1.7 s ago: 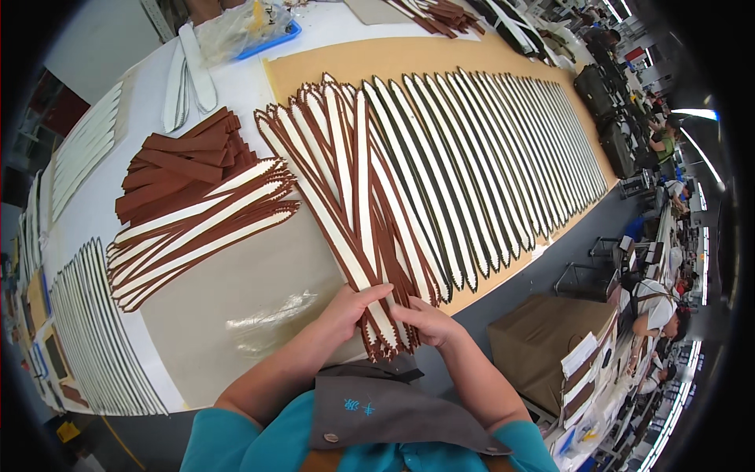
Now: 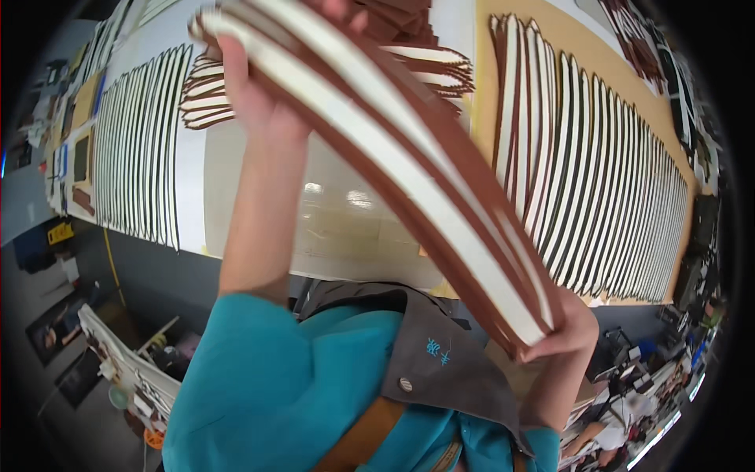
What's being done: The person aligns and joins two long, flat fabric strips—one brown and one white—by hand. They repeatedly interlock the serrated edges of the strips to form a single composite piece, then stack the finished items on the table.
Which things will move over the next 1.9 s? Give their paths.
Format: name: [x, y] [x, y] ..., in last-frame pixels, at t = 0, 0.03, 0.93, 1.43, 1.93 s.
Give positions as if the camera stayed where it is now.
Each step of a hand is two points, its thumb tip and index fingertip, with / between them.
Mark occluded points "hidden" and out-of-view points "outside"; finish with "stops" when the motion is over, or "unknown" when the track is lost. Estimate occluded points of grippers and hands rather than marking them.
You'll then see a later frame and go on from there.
bundle of brown and white fabric strips: [395, 159] [380, 169] [327, 148] [318, 146] [332, 138]
left hand: [202, 46]/outside [200, 71]/[264, 22] [218, 152]/[225, 151] [218, 153]/[223, 154] [241, 163]/[239, 189]
right hand: [524, 365]/[513, 312] [516, 351]/[506, 304] [455, 144]/[463, 123] [511, 215]/[513, 205] [528, 277]/[538, 269]

